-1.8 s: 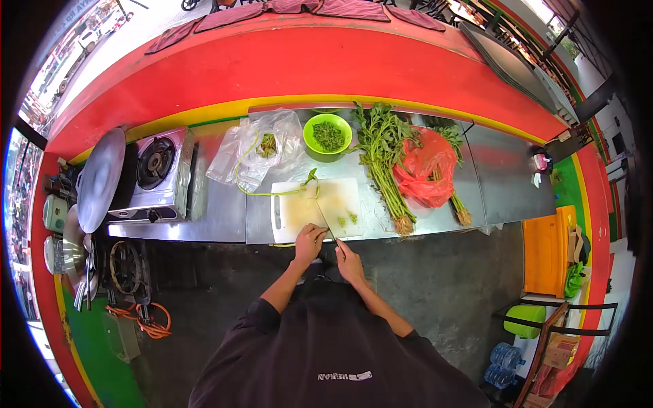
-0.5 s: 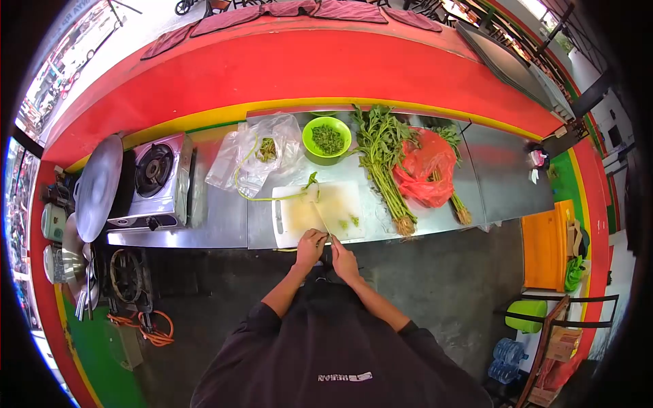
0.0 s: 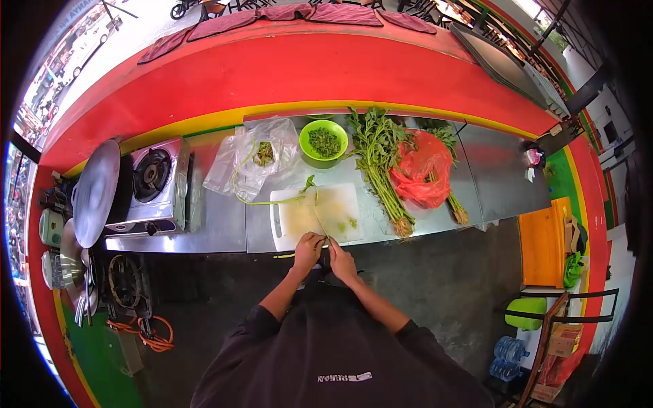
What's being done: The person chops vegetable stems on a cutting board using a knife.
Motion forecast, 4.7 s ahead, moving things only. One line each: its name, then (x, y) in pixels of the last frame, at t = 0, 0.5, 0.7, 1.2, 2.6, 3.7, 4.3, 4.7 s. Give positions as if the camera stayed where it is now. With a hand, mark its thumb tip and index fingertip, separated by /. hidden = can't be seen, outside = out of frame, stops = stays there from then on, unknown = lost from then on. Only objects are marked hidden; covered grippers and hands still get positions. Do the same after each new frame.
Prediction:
kitchen knife: (321, 226) (321, 227) (321, 226) (334, 219) (330, 219) (328, 223) (330, 227) (330, 228)
thin leafless vegetable stem: (293, 255) (293, 258) (293, 257) (300, 256) (300, 257) (304, 260) stops
right hand: (329, 248)/(330, 237) (329, 247)/(329, 236) (328, 245)/(328, 234) (346, 238)/(346, 231) (337, 241)/(338, 233) stops

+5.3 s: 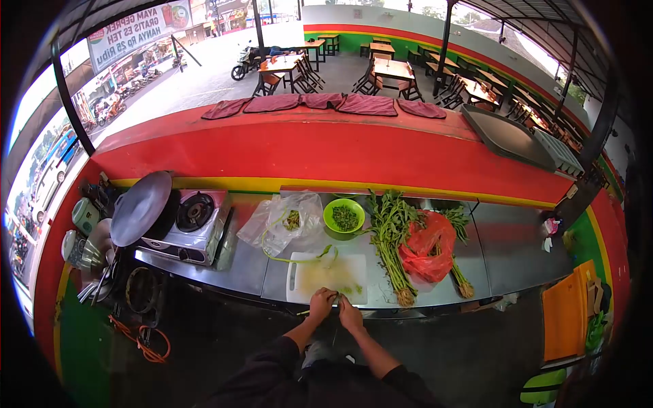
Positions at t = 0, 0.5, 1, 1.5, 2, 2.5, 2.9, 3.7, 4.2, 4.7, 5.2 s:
kitchen knife: (337, 289) (337, 288) (338, 289) (336, 290) (335, 288) (336, 288) (335, 289) (334, 287) (344, 286) (350, 294) (341, 294)
right hand: (339, 303)/(341, 294) (340, 303)/(341, 296) (341, 305)/(342, 298) (341, 305)/(342, 299) (340, 304)/(341, 297) (338, 306)/(340, 300) (339, 305)/(341, 301) (340, 302)/(342, 298) (347, 302)/(348, 298) (354, 311)/(356, 306) (348, 310)/(349, 306)

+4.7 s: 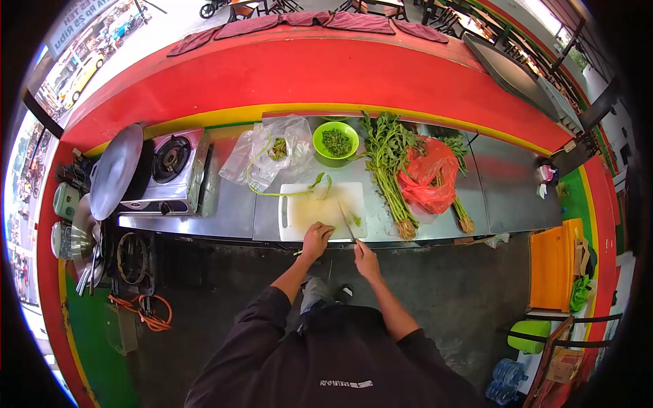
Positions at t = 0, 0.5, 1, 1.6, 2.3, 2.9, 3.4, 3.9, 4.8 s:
kitchen knife: (349, 227) (340, 229) (335, 225) (333, 223) (332, 223) (333, 222) (349, 222) (340, 214) (338, 214)
right hand: (355, 246)/(356, 240) (348, 247)/(349, 241) (342, 245)/(343, 239) (339, 240)/(340, 235) (337, 242)/(338, 237) (336, 241)/(337, 234) (356, 239)/(357, 234) (347, 233)/(348, 227) (341, 230)/(343, 223)

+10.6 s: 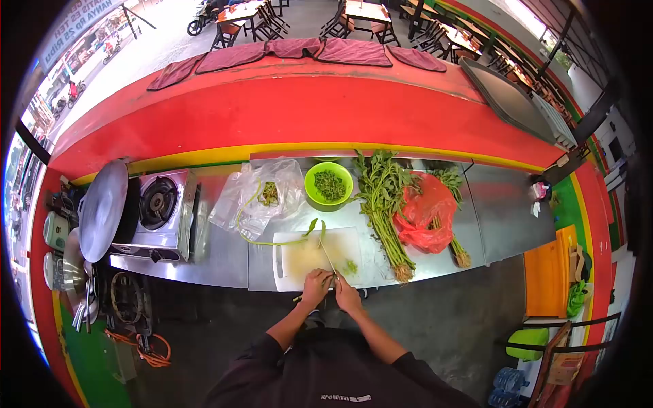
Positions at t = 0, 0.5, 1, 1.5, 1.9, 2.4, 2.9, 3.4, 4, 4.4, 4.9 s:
kitchen knife: (331, 263) (330, 264) (331, 264) (330, 261) (329, 258) (330, 258) (331, 260) (332, 261) (347, 261) (350, 269) (348, 267)
right hand: (335, 282)/(336, 270) (335, 285)/(337, 271) (335, 283)/(337, 271) (333, 281)/(336, 268) (334, 281)/(335, 268) (333, 281)/(336, 267) (334, 278)/(336, 267) (335, 277)/(337, 266) (353, 284)/(353, 275) (354, 290)/(353, 282) (356, 289)/(355, 281)

